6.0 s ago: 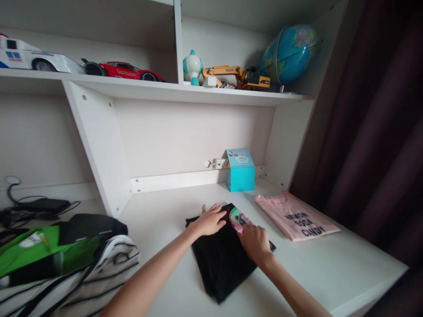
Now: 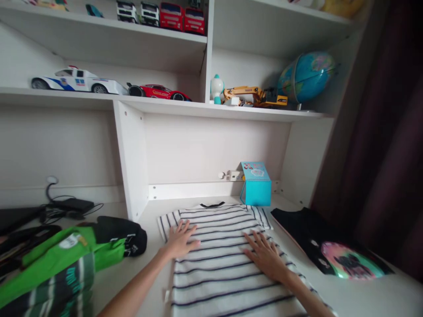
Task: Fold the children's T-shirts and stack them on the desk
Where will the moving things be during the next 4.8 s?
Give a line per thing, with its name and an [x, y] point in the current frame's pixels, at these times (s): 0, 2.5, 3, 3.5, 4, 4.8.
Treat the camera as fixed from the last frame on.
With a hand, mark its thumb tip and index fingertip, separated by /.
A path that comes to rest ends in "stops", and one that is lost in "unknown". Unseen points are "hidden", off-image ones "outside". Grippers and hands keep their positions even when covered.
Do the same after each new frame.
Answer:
white T-shirt with black stripes: [223, 260] [248, 265] [250, 264] [248, 264] [243, 258] [235, 267]
left hand: [201, 243]/[198, 227] [203, 190]/[203, 191] [214, 198]/[215, 198] [220, 226]/[214, 217] [219, 226]/[212, 216] [203, 213]/[203, 209]
right hand: [247, 252]/[246, 235] outside unknown

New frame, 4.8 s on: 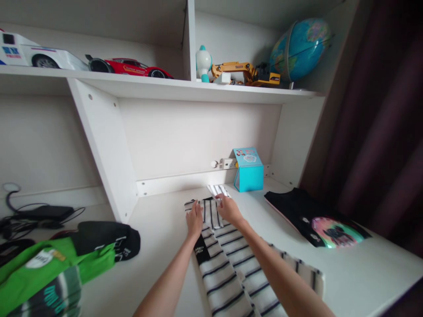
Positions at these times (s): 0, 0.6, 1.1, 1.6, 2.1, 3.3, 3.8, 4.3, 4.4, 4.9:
white T-shirt with black stripes: [235, 255] [234, 260] [229, 248] [224, 237] [223, 238] [231, 261] [235, 269] [257, 292] [244, 262] [232, 255]
left hand: [198, 206]/[197, 201] [204, 210]/[204, 205] [203, 213]/[202, 207] [211, 217]/[209, 209] [210, 217]/[205, 206] [212, 220]/[203, 209] outside [245, 302]/[241, 298] [225, 238]/[222, 237] [201, 231]/[201, 222]
right hand: [215, 206]/[217, 201] [287, 304]/[271, 286] [251, 218]/[250, 223] [220, 195]/[220, 195] [218, 191]/[218, 190] outside/[268, 305] outside [291, 265]/[278, 251] [257, 227]/[251, 224] [237, 216]/[238, 213]

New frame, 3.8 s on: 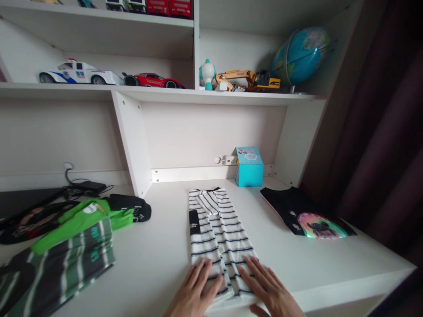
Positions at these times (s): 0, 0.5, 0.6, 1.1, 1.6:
white T-shirt with black stripes: [218, 236] [226, 243] [224, 229] [220, 231] [223, 201]
left hand: [207, 314]/[223, 278] [211, 240]/[213, 244] [209, 208]/[209, 210] [198, 210]/[199, 203] [200, 184]/[203, 180]
right hand: [254, 304]/[239, 270] [257, 233]/[251, 225] [240, 208]/[237, 207] [230, 203]/[231, 201] [241, 181]/[241, 180]

